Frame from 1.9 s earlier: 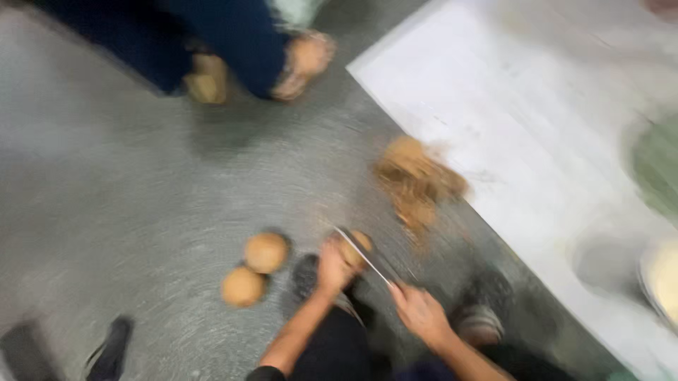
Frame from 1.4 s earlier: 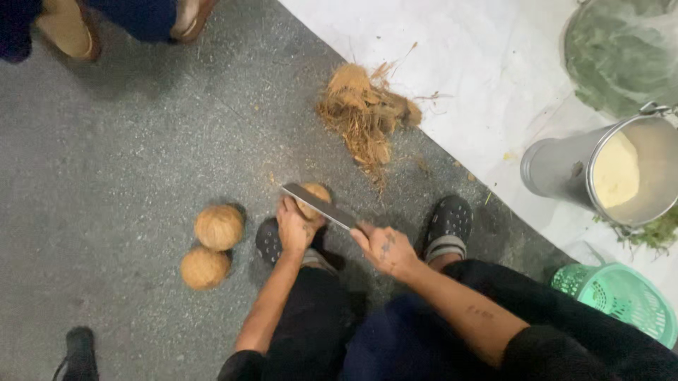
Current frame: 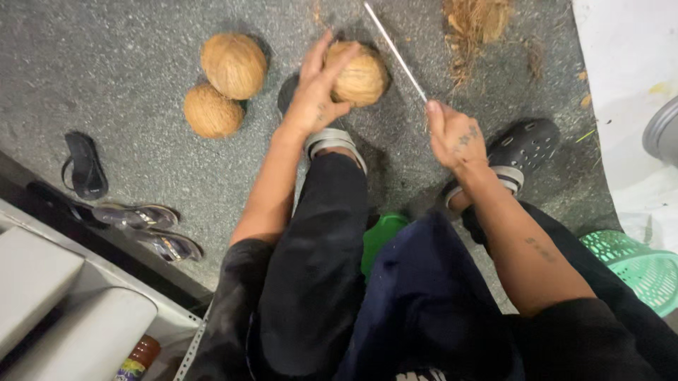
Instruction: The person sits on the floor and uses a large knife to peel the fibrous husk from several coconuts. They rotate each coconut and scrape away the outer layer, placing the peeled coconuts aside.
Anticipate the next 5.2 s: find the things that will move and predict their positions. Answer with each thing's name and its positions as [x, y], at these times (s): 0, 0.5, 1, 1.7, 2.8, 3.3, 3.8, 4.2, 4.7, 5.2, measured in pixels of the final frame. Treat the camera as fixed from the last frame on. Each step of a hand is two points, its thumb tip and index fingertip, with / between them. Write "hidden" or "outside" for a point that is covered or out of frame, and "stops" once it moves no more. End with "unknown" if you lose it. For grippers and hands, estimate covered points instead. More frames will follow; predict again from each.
large steel cleaver: [398, 56] [411, 60] [370, 77] [344, 25] [376, 87] [391, 41] [369, 76] [395, 38] [376, 86] [393, 77]
large oval coconut: [357, 74] [351, 62] [350, 45] [356, 68] [367, 57] [354, 56] [372, 49] [369, 62] [367, 69] [358, 76]
left hand: [354, 111]/[346, 44] [368, 95]/[317, 37] [361, 84]/[317, 23] [364, 102]/[334, 42] [370, 101]/[337, 45] [370, 99]/[332, 40] [370, 92]/[338, 40] [377, 107]/[346, 48] [373, 106]/[342, 44] [369, 108]/[337, 50]
right hand: [430, 106]/[430, 114] [442, 112]/[439, 125] [414, 131]/[418, 112] [387, 75]/[396, 72] [413, 140]/[424, 120] [427, 97]/[426, 90] [402, 130]/[415, 105] [424, 99]/[426, 91] [411, 135]/[420, 118] [422, 119]/[424, 113]

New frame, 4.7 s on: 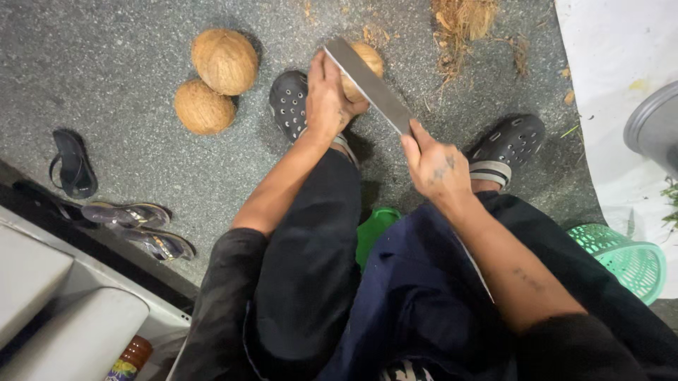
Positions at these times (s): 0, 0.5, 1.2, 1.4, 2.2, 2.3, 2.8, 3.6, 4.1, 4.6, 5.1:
large steel cleaver: [370, 87] [387, 77] [443, 37] [469, 52] [460, 54] [460, 53] [458, 55] [387, 45] [394, 38] [399, 39] [424, 52]
large oval coconut: [361, 70] [353, 77] [293, 36] [289, 41] [274, 59] stops
round brown coconut: [225, 61] [225, 61] [225, 61] [225, 61] [232, 60] [242, 40] [388, 47] [367, 55] [367, 48] [369, 61] [366, 68]
left hand: [366, 105]/[336, 43] [362, 107]/[330, 49] [327, 58]/[277, 16] unknown
right hand: [404, 136]/[413, 119] [416, 120]/[417, 114] [460, 87]/[445, 124] [477, 101]/[461, 132] [467, 103]/[455, 137] [469, 102]/[455, 137] [470, 105]/[454, 141] [417, 105]/[415, 98] [423, 100]/[421, 107] [429, 104]/[427, 97] [446, 119]/[436, 120]

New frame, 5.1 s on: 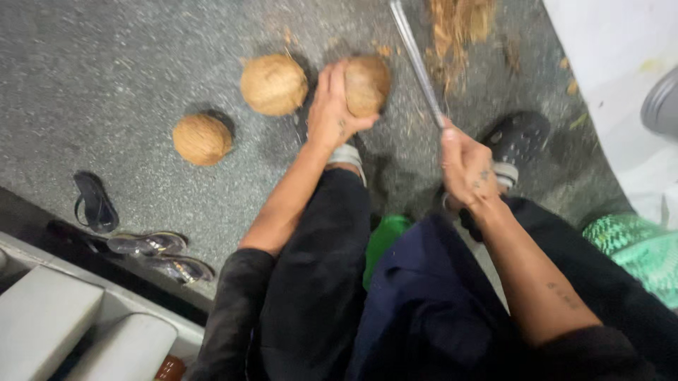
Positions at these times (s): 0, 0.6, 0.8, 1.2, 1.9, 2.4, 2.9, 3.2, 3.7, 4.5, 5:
large steel cleaver: [418, 66] [359, 72] [366, 61] [379, 95] [360, 97] [384, 98] [423, 58] [383, 96] [353, 73] [381, 138] [377, 72]
round brown coconut: [363, 86] [364, 85] [361, 99] [361, 90] [363, 81] [357, 86] [360, 87] [361, 80] [363, 80] [365, 101] [363, 101]
left hand: [374, 118]/[342, 56] [374, 112]/[336, 59] [373, 122]/[340, 60] [369, 122]/[341, 61] [374, 108]/[339, 65] [371, 118]/[338, 62] [376, 119]/[343, 63] [373, 114]/[340, 51] [371, 110]/[340, 62] [378, 127]/[342, 74] [382, 128]/[350, 70]
right hand: [447, 131]/[439, 130] [400, 125]/[403, 107] [401, 103]/[402, 92] [415, 142]/[415, 124] [401, 152]/[408, 127] [420, 146]/[422, 129] [443, 114]/[437, 124] [425, 151]/[424, 130] [399, 133]/[405, 109] [422, 187]/[422, 164] [415, 126]/[417, 120]

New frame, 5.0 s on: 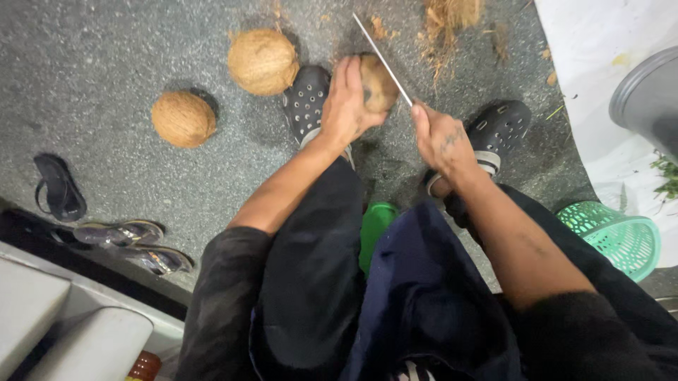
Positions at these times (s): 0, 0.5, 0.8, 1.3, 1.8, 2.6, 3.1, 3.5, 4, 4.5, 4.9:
large steel cleaver: [383, 60] [392, 71] [434, 45] [335, 22] [413, 44] outside outside outside outside [671, 106] outside
round brown coconut: [374, 85] [370, 112] [224, 87] [203, 85] [217, 67] [327, 29] stops
small round coconut: [183, 117] [183, 117] [183, 117] [183, 117] [194, 135] [213, 167] [235, 181] [217, 227] [280, 354] stops
left hand: [383, 119]/[354, 58] [382, 147]/[354, 80] [280, 118]/[190, 81] [226, 96]/[161, 64] [231, 93]/[168, 66] [280, 123]/[236, 102] [272, 125]/[235, 105] [254, 97]/[223, 77] [251, 140]/[239, 125] [192, 245]/[206, 229] [153, 252]/[143, 236]
right hand: [419, 116]/[419, 111] [427, 116]/[421, 130] [454, 84]/[440, 121] [383, 58]/[385, 89] [451, 91]/[441, 128] outside outside outside outside/[664, 233] outside/[645, 135] outside/[642, 100]

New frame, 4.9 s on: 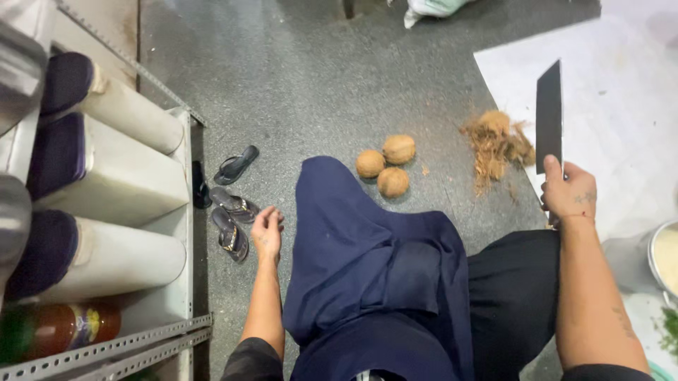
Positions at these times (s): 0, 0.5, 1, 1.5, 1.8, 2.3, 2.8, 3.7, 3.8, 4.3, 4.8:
large steel cleaver: [549, 119] [508, 127] [470, 111] [419, 76] [423, 107] [412, 132] [414, 132] [427, 124] [425, 124] [420, 124] [425, 131]
left hand: [276, 213]/[274, 207] [358, 136]/[356, 124] [442, 140]/[443, 145] [444, 123]/[444, 134] [438, 130]/[434, 141] [421, 128]/[418, 135] [416, 121]/[421, 122] [420, 116]/[433, 121] [419, 115]/[432, 122] [412, 116]/[426, 122] [420, 120]/[435, 127]
right hand: [547, 160]/[545, 176] [509, 142]/[514, 146] [462, 137]/[460, 142] [466, 115]/[463, 99] [542, 136]/[543, 129] [560, 174]/[560, 172] [529, 178]/[529, 173] [515, 181]/[517, 172] [509, 175]/[511, 166] stops

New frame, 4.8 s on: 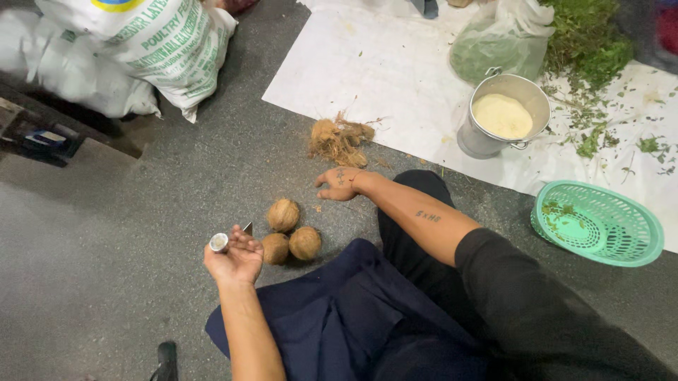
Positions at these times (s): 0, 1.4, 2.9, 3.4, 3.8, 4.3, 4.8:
large steel cleaver: [231, 237] [101, 192] [185, 171] [205, 167] [176, 195] [174, 204] [195, 184]
left hand: [216, 237]/[234, 226] [228, 215]/[230, 220] [232, 219]/[239, 224] [234, 223]/[233, 223] [258, 221]/[255, 238] [261, 223]/[253, 238] [279, 223]/[270, 231]
right hand: [320, 194]/[318, 183] [318, 189]/[313, 176] [306, 187]/[301, 176] stops

